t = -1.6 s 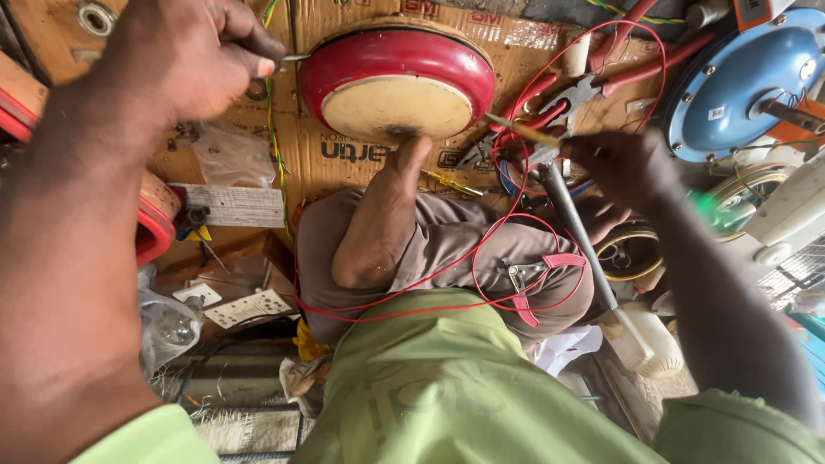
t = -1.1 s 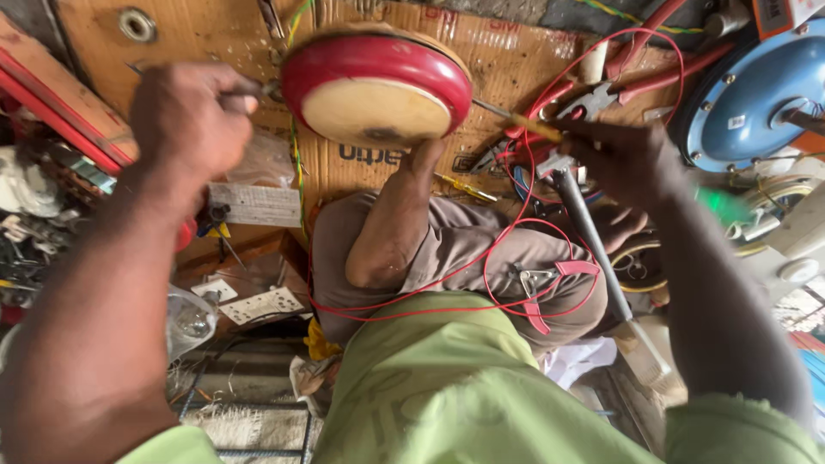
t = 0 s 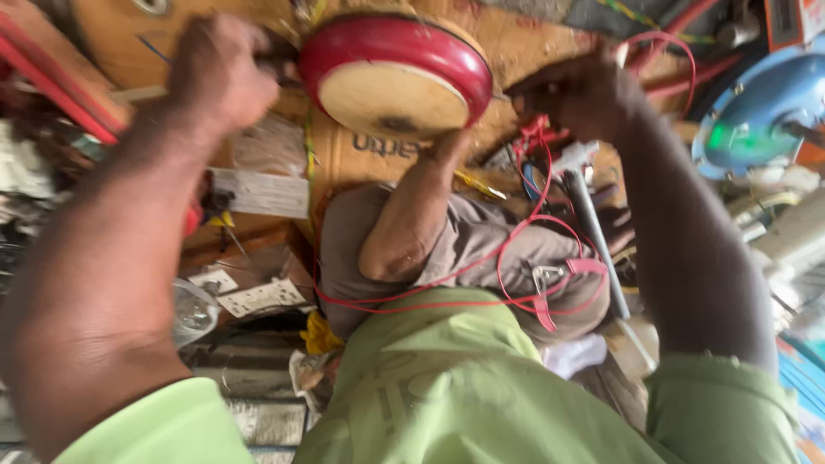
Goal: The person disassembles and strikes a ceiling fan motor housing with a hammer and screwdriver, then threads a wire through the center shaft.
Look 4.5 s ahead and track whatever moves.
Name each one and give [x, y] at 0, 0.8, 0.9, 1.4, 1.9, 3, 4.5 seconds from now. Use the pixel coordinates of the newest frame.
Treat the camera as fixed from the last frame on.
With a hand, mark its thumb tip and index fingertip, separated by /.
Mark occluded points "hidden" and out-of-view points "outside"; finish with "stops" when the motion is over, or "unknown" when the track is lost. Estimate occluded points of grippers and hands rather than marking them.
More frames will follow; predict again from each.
red and tan ceiling fan motor housing: [394, 75] [413, 71] [406, 67] [411, 71] [406, 67] [426, 168] [458, 127]
green-handled screwdriver with yellow shaft: [632, 116] [598, 114] [657, 158] [704, 109] [634, 116] [619, 141] [619, 141]
thin metal rod: [239, 62] [271, 73] [268, 72] [254, 68] [163, 59] [168, 52] [168, 52]
hammer with dark metal handle: [593, 235] [593, 235] [593, 235] [593, 235] [593, 235] [588, 198] [752, 416]
left hand: [293, 71]/[287, 63] [305, 81]/[308, 80] [302, 75]/[306, 72] [295, 58]/[301, 56] outside [461, 139]/[398, 118] [504, 126]/[449, 10]
right hand: [527, 104]/[519, 89] [516, 90]/[519, 73] [518, 83]/[518, 65] [555, 82]/[550, 62] [571, 78]/[576, 55] [551, 176]/[581, 151] [674, 379]/[749, 341]

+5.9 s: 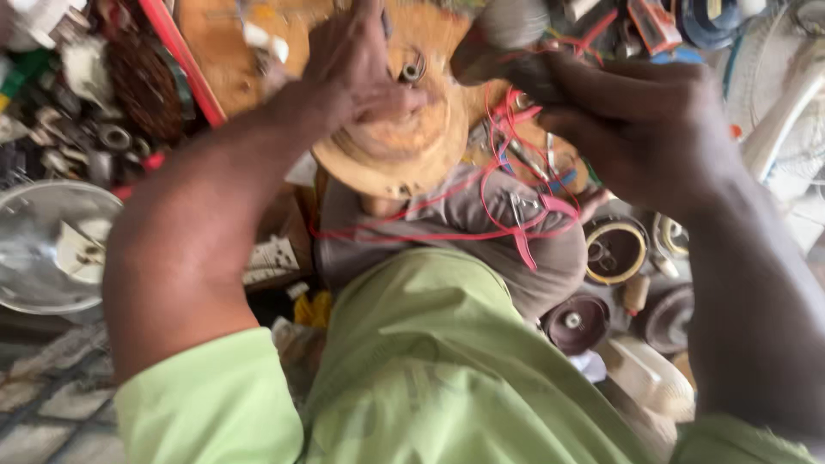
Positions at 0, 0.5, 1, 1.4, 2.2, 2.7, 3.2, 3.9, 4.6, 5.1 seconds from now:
red and tan ceiling fan motor housing: [393, 110] [399, 120] [404, 129] [409, 125] [424, 97] [415, 90] [408, 107] [408, 116] [431, 89] [417, 88]
hammer with dark metal handle: [567, 84] [573, 150] [543, 142] [523, 143] [578, 109] [768, 72] [625, 118] [554, 128] [529, 101] [607, 106]
right hand: [541, 119]/[543, 73] [548, 110]/[545, 103] [521, 116]/[522, 65] [508, 142]/[515, 85] [571, 153]/[574, 105] [709, 54]/[689, 104] [620, 134]/[652, 44] [585, 169]/[594, 116] [585, 143]/[585, 82] [605, 145]/[613, 81]

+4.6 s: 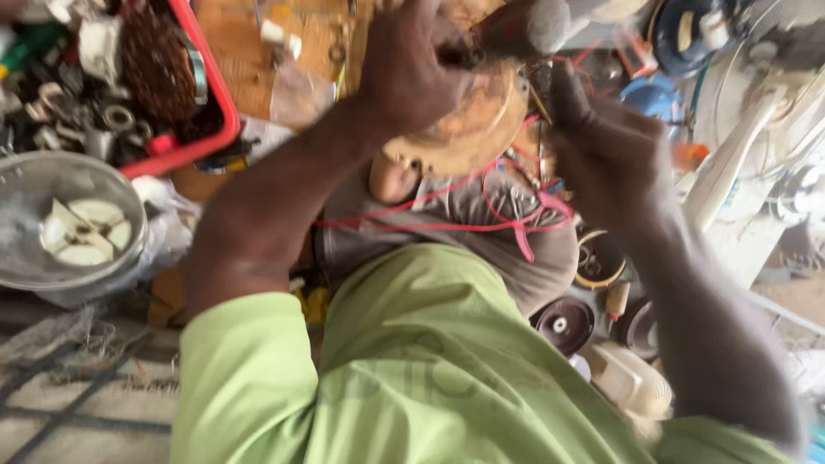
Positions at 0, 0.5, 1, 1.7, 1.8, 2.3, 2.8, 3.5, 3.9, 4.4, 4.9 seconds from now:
red and tan ceiling fan motor housing: [445, 88] [432, 86] [422, 105] [416, 102] [418, 100] [433, 73] [432, 88] [427, 131] [419, 131] [411, 125] [429, 123]
hammer with dark metal handle: [552, 84] [620, 89] [637, 150] [552, 136] [544, 132] [581, 97] [707, 75] [511, 158] [488, 137] [465, 135] [577, 107]
left hand: [479, 69]/outside [471, 78]/[451, 43] [437, 85]/[424, 58] [430, 104]/[406, 30] [436, 100]/[416, 22] [477, 84]/outside [467, 83]/outside [451, 127]/[449, 109] [418, 128]/[420, 117] [430, 136]/[422, 77] [457, 124]/[442, 40]
right hand: [602, 121]/[599, 70] [618, 122]/[624, 70] [639, 142]/[648, 88] [550, 164]/[560, 111] [551, 164]/[559, 108] [595, 126]/[604, 77] [698, 146]/[674, 124] [490, 144]/[506, 105] [450, 117]/[467, 74] [434, 124]/[447, 83] [583, 148]/[607, 83]

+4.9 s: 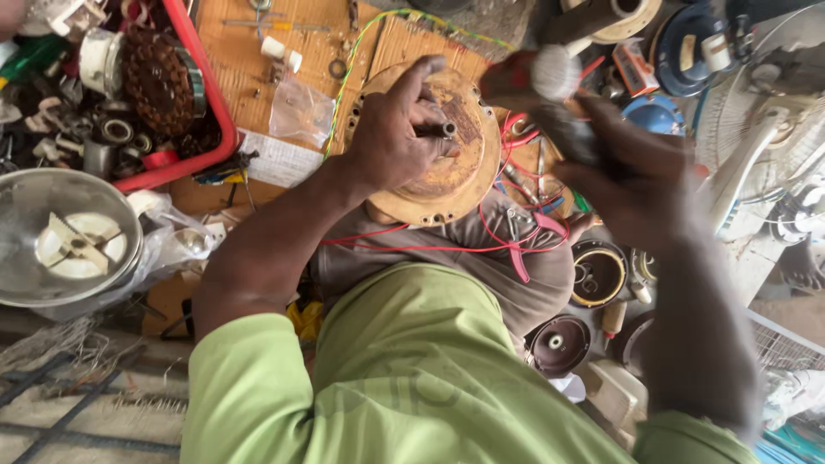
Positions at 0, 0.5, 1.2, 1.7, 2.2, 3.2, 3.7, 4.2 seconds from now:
red and tan ceiling fan motor housing: [425, 144] [426, 126] [420, 132] [408, 147] [406, 151] [411, 146] [406, 153] [410, 158]
hammer with dark metal handle: [574, 135] [739, 167] [558, 150] [596, 189] [552, 212] [690, 241] [522, 209] [542, 182]
left hand: [454, 145]/[440, 64] [462, 112]/[436, 28] [446, 115]/[430, 87] [435, 140]/[412, 85] [417, 160]/[424, 120] [445, 150]/[412, 58] [441, 171]/[428, 122] [376, 164]/[349, 148]
right hand: [579, 176]/[605, 113] [639, 188]/[685, 96] [585, 193]/[586, 130] [579, 197]/[585, 144] [538, 200]/[548, 149] [686, 195]/[703, 154] [491, 169]/[501, 146] [459, 160]/[465, 147]

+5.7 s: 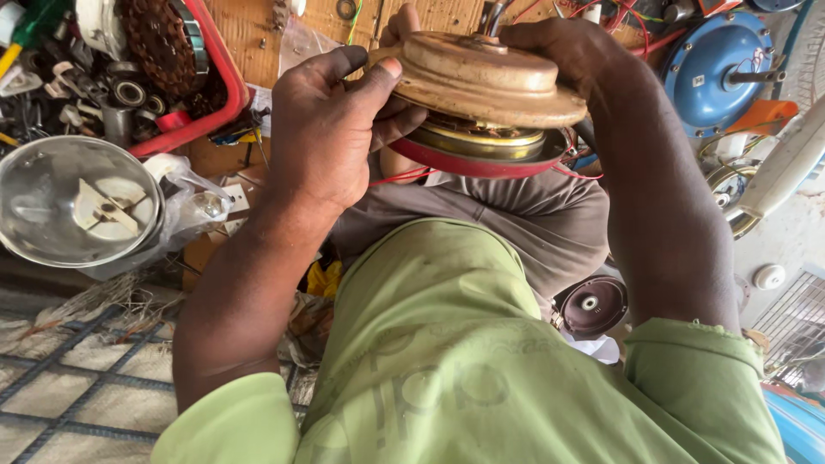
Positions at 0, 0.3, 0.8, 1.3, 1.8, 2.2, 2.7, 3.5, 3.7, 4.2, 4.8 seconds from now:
red and tan ceiling fan motor housing: [477, 101] [449, 98] [434, 103] [432, 116] [411, 119] [354, 145] [448, 13] [443, 34] [441, 37] [448, 43] [446, 44]
gray plastic spool: hidden hidden hidden outside outside [459, 16] hidden hidden hidden hidden hidden
short thin wire: hidden hidden [469, 112] hidden hidden hidden hidden [478, 42] [477, 40] [499, 42] [471, 80]
left hand: [391, 62]/[397, 65] [379, 120]/[377, 101] [384, 168]/[347, 126] [463, 129]/[387, 36] [400, 103]/[356, 60] [297, 123]/[293, 81] [459, 2]/outside [453, 109]/[380, 22] [429, 128]/[361, 26] [462, 120]/[433, 3] [460, 66]/[454, 17]
right hand: [501, 33]/[494, 52] [490, 20]/[486, 22] [453, 51]/[470, 10] outside outside [511, 56]/[511, 29] [530, 72]/[519, 52] outside/[514, 2] outside [499, 61]/[525, 27] [477, 99]/[487, 87]

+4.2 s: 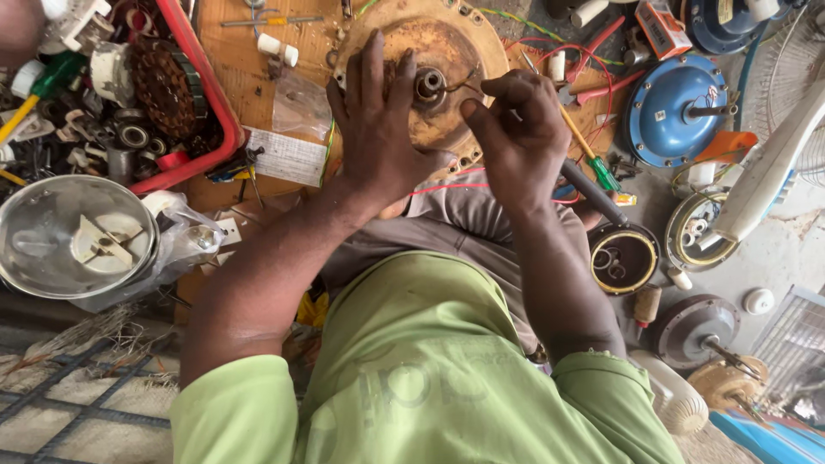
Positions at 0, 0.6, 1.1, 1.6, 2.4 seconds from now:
short thin wire: [464, 86] [445, 119] [448, 119] [459, 106] [479, 83]
left hand: [441, 155]/[407, 54] [434, 107]/[425, 66] [432, 103]/[431, 72] [435, 106]/[436, 76] [467, 104]/[474, 86]
right hand: [465, 102]/[486, 73] [451, 136]/[459, 125] [458, 105]/[466, 100] [642, 37]/[635, 20] [487, 93]/[494, 85]

